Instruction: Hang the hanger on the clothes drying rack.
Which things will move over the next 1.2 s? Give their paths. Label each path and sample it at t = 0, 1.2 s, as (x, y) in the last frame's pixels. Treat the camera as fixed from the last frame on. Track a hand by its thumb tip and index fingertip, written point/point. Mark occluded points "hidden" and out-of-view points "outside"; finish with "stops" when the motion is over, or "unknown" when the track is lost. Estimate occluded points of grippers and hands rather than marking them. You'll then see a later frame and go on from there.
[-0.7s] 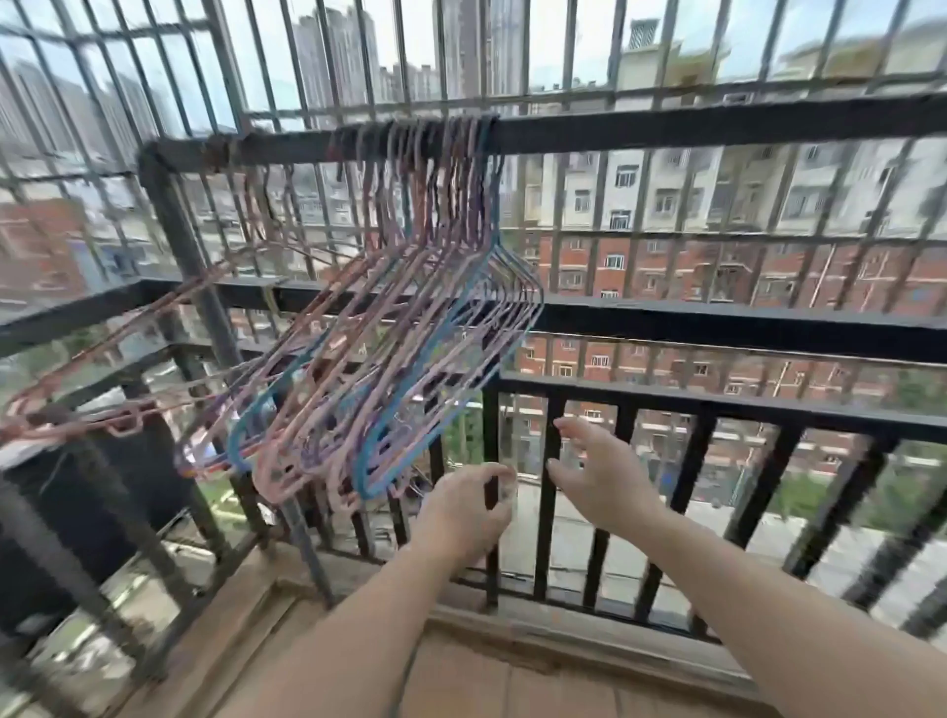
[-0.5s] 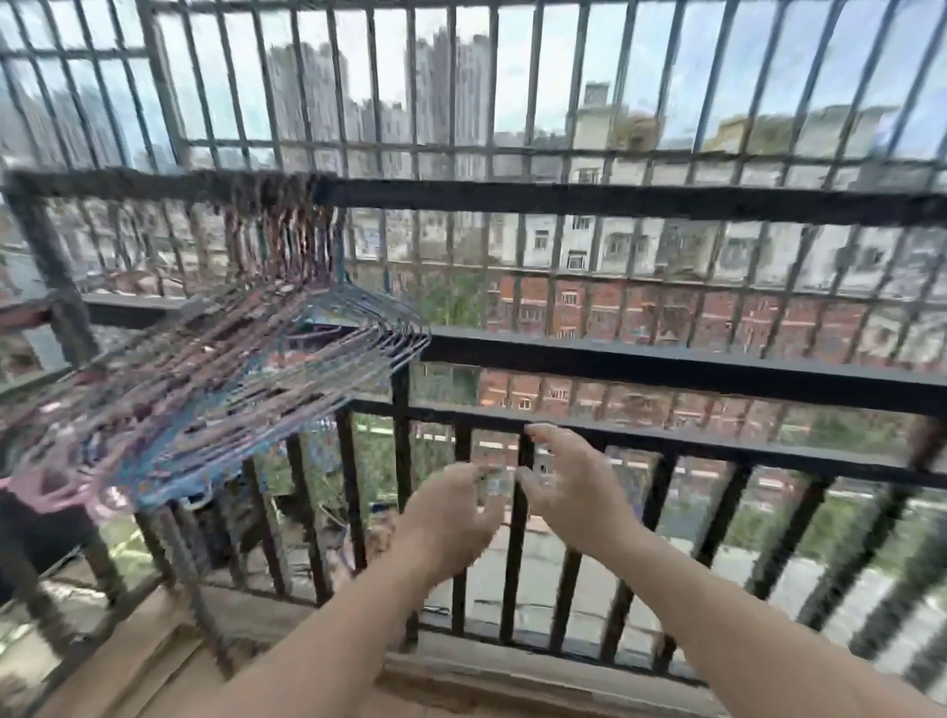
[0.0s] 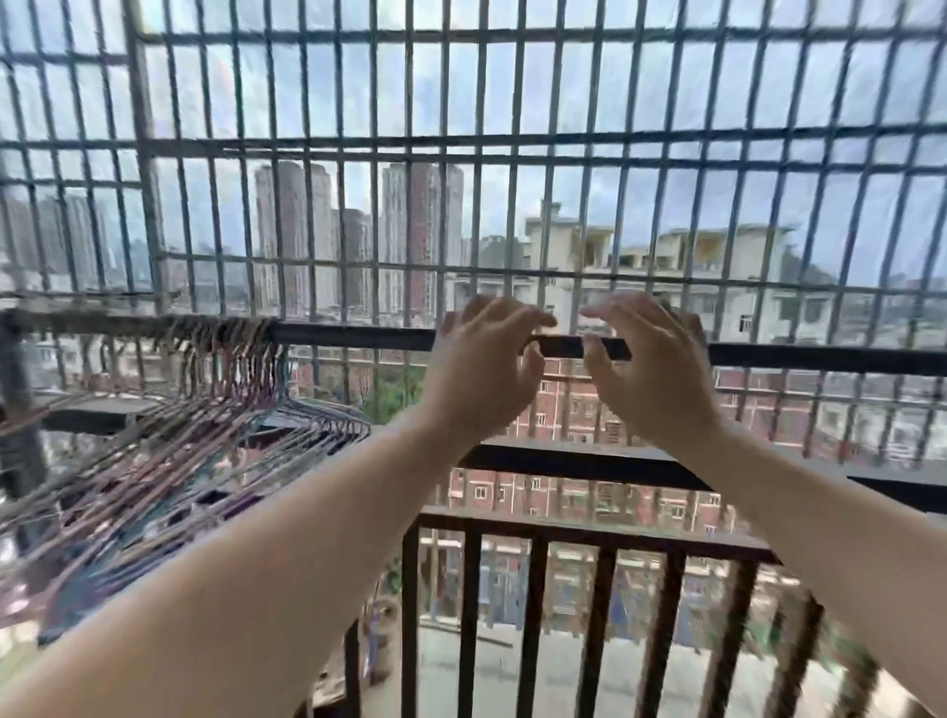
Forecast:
left hand: (536, 343)/(548, 313) (516, 340)/(519, 323)
right hand: (587, 334)/(588, 308) (563, 340)/(582, 327)

